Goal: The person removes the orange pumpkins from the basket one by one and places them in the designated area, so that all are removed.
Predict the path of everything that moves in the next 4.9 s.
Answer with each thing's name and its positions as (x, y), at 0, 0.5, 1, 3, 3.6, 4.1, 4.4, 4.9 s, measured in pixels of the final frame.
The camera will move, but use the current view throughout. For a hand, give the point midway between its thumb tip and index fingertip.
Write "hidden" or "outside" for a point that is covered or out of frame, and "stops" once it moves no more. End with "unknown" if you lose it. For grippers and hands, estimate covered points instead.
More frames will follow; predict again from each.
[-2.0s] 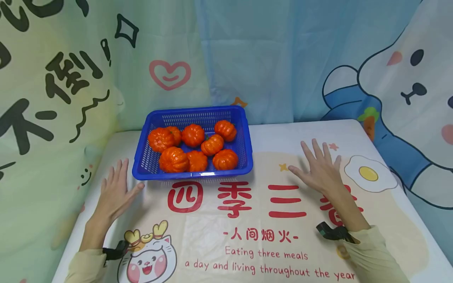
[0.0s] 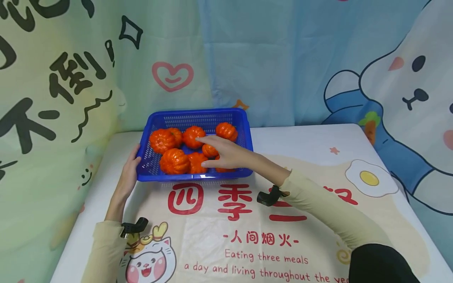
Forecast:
small orange pumpkin: (175, 162) (175, 162) (174, 162) (289, 136) (292, 132) (293, 129) (292, 130) (290, 131)
right hand: (206, 152) (183, 156) (179, 160) (296, 135) (297, 130) stops

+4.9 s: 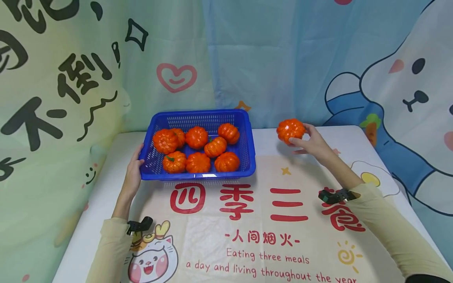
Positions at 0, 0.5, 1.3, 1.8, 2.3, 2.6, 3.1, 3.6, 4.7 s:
small orange pumpkin: (291, 132) (293, 127) (296, 125) (286, 132) (276, 132) (270, 135) stops
right hand: (299, 131) (301, 127) (307, 122) (295, 128) (281, 132) (275, 135) (274, 137) (275, 135) (234, 150)

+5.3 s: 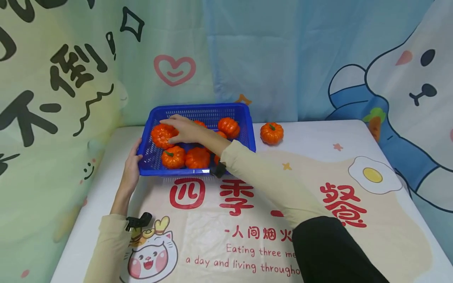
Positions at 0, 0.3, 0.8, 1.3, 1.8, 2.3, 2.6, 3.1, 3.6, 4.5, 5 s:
small orange pumpkin: (163, 136) (162, 137) (162, 137) (162, 136) (188, 140) (245, 160) (264, 164) (277, 156) (295, 129) (300, 123) (303, 121)
right hand: (172, 133) (167, 134) (167, 135) (168, 136) (193, 139) (250, 159) (268, 164) (281, 156) (299, 130) (302, 123) (303, 121)

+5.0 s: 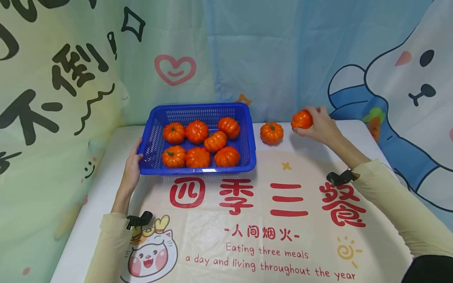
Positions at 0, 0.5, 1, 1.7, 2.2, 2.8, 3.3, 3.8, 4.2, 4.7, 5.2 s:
small orange pumpkin: (302, 121) (303, 121) (298, 125) (296, 133) stops
small orange pumpkin: (215, 141) (215, 141) (215, 141) (215, 141) (215, 141) (215, 141) (215, 141) (212, 141) (211, 139) (249, 164) (272, 169)
right hand: (303, 121) (306, 121) (303, 127) (302, 132) (302, 123) (264, 147) (226, 136) (217, 137) (217, 136) (256, 162) (280, 167)

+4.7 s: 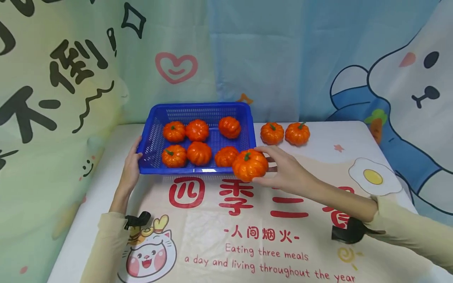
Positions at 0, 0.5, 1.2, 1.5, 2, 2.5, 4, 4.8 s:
small orange pumpkin: (250, 165) (273, 170) (329, 127) (323, 135) stops
right hand: (257, 163) (281, 168) (335, 128) (329, 134) (328, 137) (331, 131) (236, 130) (230, 120)

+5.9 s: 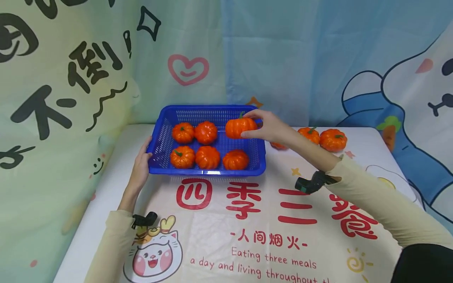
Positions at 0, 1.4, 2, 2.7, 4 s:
small orange pumpkin: (241, 127) (290, 152) (283, 158) stops
right hand: (248, 127) (297, 153) (289, 158) (292, 156) (231, 147)

